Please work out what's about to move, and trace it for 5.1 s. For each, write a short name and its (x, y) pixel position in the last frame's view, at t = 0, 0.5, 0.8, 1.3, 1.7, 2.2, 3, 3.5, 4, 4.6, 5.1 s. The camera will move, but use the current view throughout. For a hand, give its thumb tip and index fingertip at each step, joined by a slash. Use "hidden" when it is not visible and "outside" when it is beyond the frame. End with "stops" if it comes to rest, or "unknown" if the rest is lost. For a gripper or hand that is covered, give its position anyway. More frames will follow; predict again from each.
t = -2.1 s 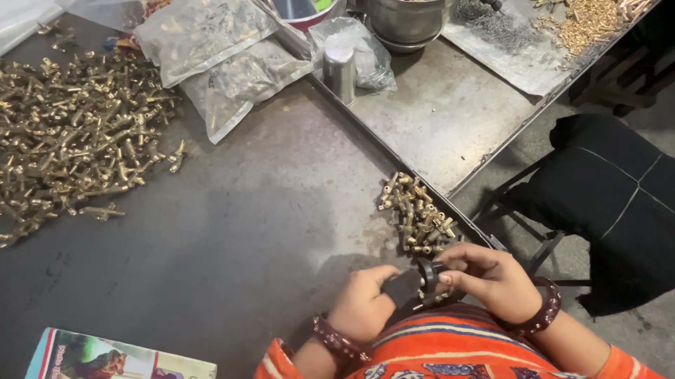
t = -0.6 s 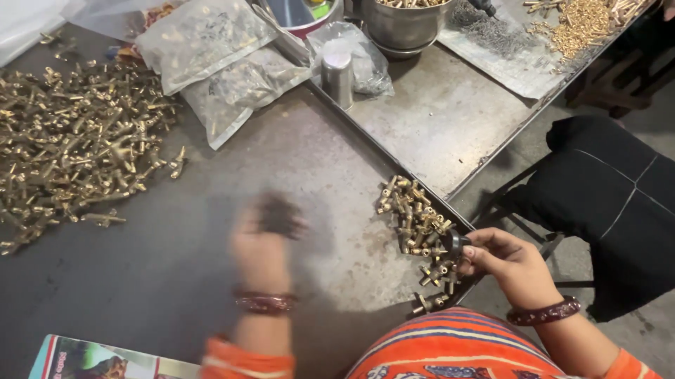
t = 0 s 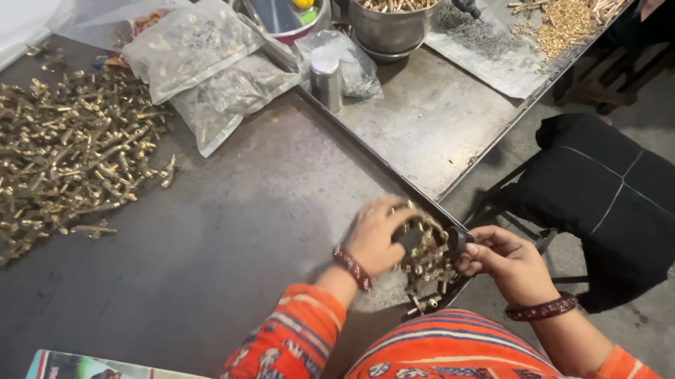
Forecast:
black round knob tool: (458, 243) (448, 247) (435, 247) (410, 261) (414, 253) (420, 254) (430, 255) (419, 239) (417, 253) (409, 265) (417, 273)
dark flat gripping tool: (408, 238) (368, 264) (356, 252) (362, 272) (383, 289) (392, 279) (416, 293) (251, 245) (349, 282) (365, 303) (382, 318)
small bunch of brass fittings: (427, 258) (398, 282) (395, 320) stops
brass valve fitting: hidden (372, 249) (372, 243) (379, 259) (391, 264) (408, 259) (425, 265) hidden hidden hidden hidden
brass valve fitting: hidden hidden hidden hidden hidden hidden hidden hidden (351, 267) (373, 279) (387, 294)
left hand: (400, 237)/(412, 212) (359, 263)/(366, 240) (360, 254)/(367, 239) (367, 279)/(374, 244) (382, 290)/(381, 254) (393, 279)/(391, 266) (414, 290)/(413, 258) (244, 241)/(233, 216) (342, 283)/(350, 259) (359, 312)/(364, 259) (372, 332)/(375, 270)
right hand: (473, 248)/(466, 240) (468, 247)/(462, 240) (452, 252)/(444, 245) (428, 260)/(418, 254) (433, 247)/(422, 244) (439, 252)/(428, 243) (452, 248)/(444, 247) (438, 235)/(429, 229) (438, 257)/(429, 245) (428, 267)/(416, 256) (435, 268)/(424, 262)

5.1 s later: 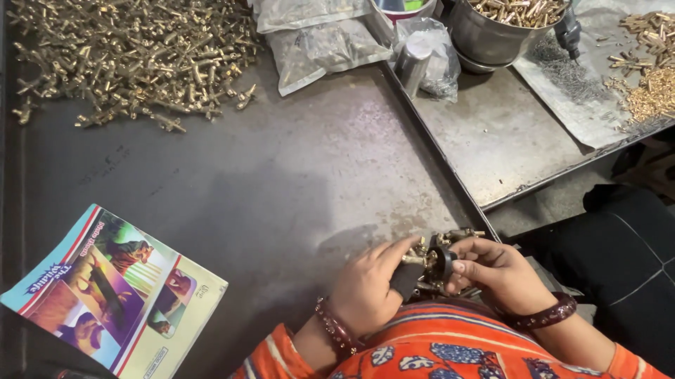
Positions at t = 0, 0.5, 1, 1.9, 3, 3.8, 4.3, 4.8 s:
black round knob tool: (441, 262) (430, 259) (428, 257) (421, 256) (429, 260) (428, 257) (443, 234) (430, 239)
dark flat gripping tool: (406, 277) (383, 258) (378, 261) (381, 257) (386, 276) (389, 273) (285, 169) (331, 217)
brass valve fitting: (418, 258) (406, 258) (403, 256) (402, 255) (405, 256) (403, 255) (288, 102) hidden
left hand: (392, 287)/(414, 233) (392, 254)/(397, 268) (384, 266)/(399, 239) (378, 269)/(397, 241) (392, 270)/(399, 248) (391, 265)/(400, 241) (287, 166)/(280, 137) (371, 283)/(373, 263)
right hand: (460, 263)/(450, 255) (447, 269)/(448, 251) (445, 267)/(445, 253) (443, 269)/(437, 253) (448, 265)/(438, 253) (445, 259)/(437, 252) (461, 239)/(455, 230) (446, 247)/(440, 238)

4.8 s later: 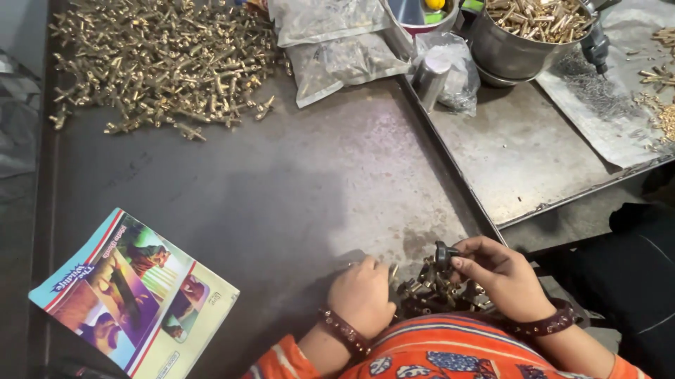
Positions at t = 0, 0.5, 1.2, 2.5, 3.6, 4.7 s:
black round knob tool: (443, 255) (442, 260) (432, 282) (429, 275) (449, 255) (440, 268)
dark flat gripping tool: (344, 229) (383, 272) (393, 284) (397, 271) (289, 190) (401, 284)
brass valve fitting: (392, 272) (391, 257) (404, 274) (415, 276) hidden hidden
left hand: (382, 297)/(384, 277) (383, 267)/(386, 252) (400, 279)/(409, 275) (401, 268)/(410, 280) (297, 193)/(277, 162) (393, 283)/(410, 259)
right hand: (459, 263)/(454, 254) (460, 269)/(454, 258) (450, 291)/(445, 278) (447, 287)/(446, 270) (466, 260)/(461, 253) (457, 268)/(449, 261)

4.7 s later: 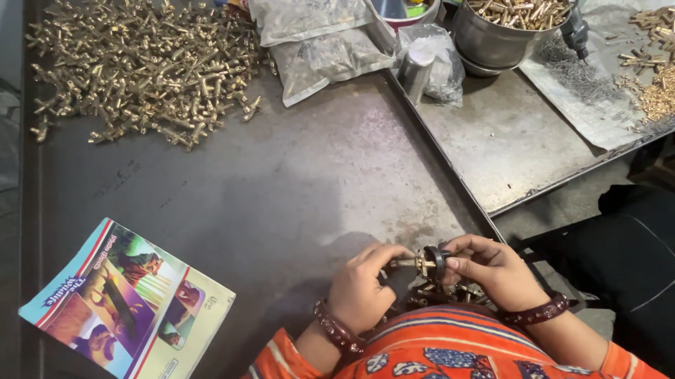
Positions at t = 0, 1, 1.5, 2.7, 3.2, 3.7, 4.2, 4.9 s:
black round knob tool: (437, 261) (432, 261) (424, 267) (460, 240) (450, 255) (462, 246) (455, 256) (452, 254)
dark flat gripping tool: (398, 280) (400, 276) (394, 267) (385, 275) (391, 281) (396, 288) (391, 283) (383, 278)
small bunch of brass fittings: (432, 292) (432, 292) (432, 292) (432, 292) (436, 283) (418, 276) (416, 273) (410, 258)
left hand: (390, 279)/(406, 254) (392, 280)/(402, 253) (398, 267)/(410, 282) (390, 276)/(392, 250) (385, 303)/(400, 275) (385, 287)/(384, 242) (389, 308)/(405, 250) (378, 276)/(366, 234)
right hand: (453, 261)/(445, 254) (451, 265)/(444, 252) (448, 277)/(442, 263) (480, 242)/(475, 232) (466, 266)/(467, 257) (474, 244)/(475, 236) (468, 260)/(470, 251) (467, 253)/(461, 248)

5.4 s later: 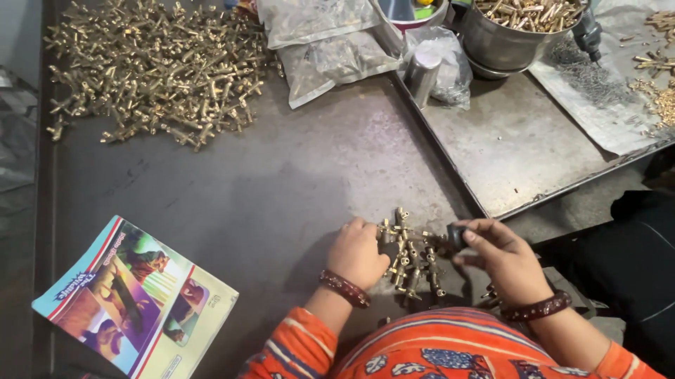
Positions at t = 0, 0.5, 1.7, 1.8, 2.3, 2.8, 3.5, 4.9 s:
black round knob tool: (457, 235) (446, 244) (434, 259) (435, 257) (451, 247) (444, 253) (440, 258) (428, 264)
dark flat gripping tool: (387, 251) (405, 269) (397, 265) (400, 265) (346, 221) (379, 275) (392, 275) (393, 263)
brass valve fitting: (381, 231) (425, 251) (416, 252) (420, 252) hidden hidden hidden hidden
brass valve fitting: hidden hidden hidden hidden (368, 257) (370, 254) (407, 254) (412, 256)
left hand: (378, 252)/(376, 237) (400, 273)/(414, 243) (406, 255)/(418, 260) (407, 261)/(421, 250) (349, 231)/(360, 201) (365, 277)/(361, 265) (400, 270)/(411, 256) (397, 255)/(407, 271)
right hand: (471, 234)/(462, 227) (466, 237)/(455, 229) (452, 272)/(451, 257) (453, 271)/(453, 255) (471, 250)/(466, 241) (460, 257)/(457, 248) (458, 262)/(452, 247) (451, 275)/(444, 265)

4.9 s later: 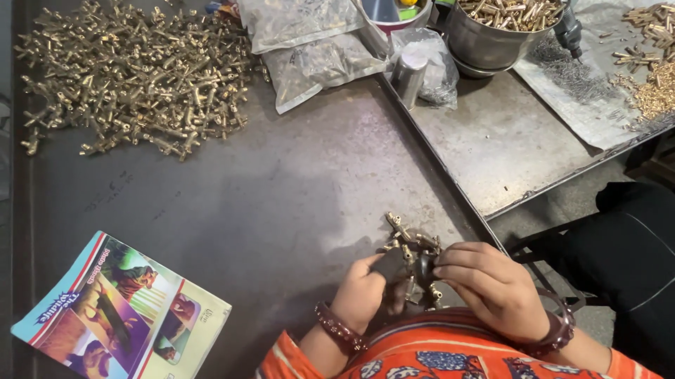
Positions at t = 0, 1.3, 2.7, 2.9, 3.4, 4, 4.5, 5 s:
black round knob tool: (426, 268) (441, 257) (432, 264) (431, 271) (423, 272) (430, 274) (434, 281) (426, 277)
dark flat gripping tool: (390, 266) hidden (393, 274) (394, 279) (387, 275) (398, 280) (405, 294) (387, 275)
brass valve fitting: hidden hidden (403, 257) (405, 261) (405, 267) (403, 260) (405, 270) (408, 274)
left hand: (394, 258)/(405, 275) (381, 265)/(399, 253) (397, 272)/(406, 269) (399, 276)/(406, 276) (387, 279)/(398, 279) (394, 282)/(401, 271) (391, 294)/(403, 269) (392, 271)/(399, 280)
right hand: (448, 279)/(441, 270) (457, 264)/(454, 252) (453, 272)/(448, 260) (452, 275)/(447, 262) (444, 279)/(437, 263) (448, 275)/(440, 261) (449, 278)/(438, 273) (444, 285)/(443, 267)

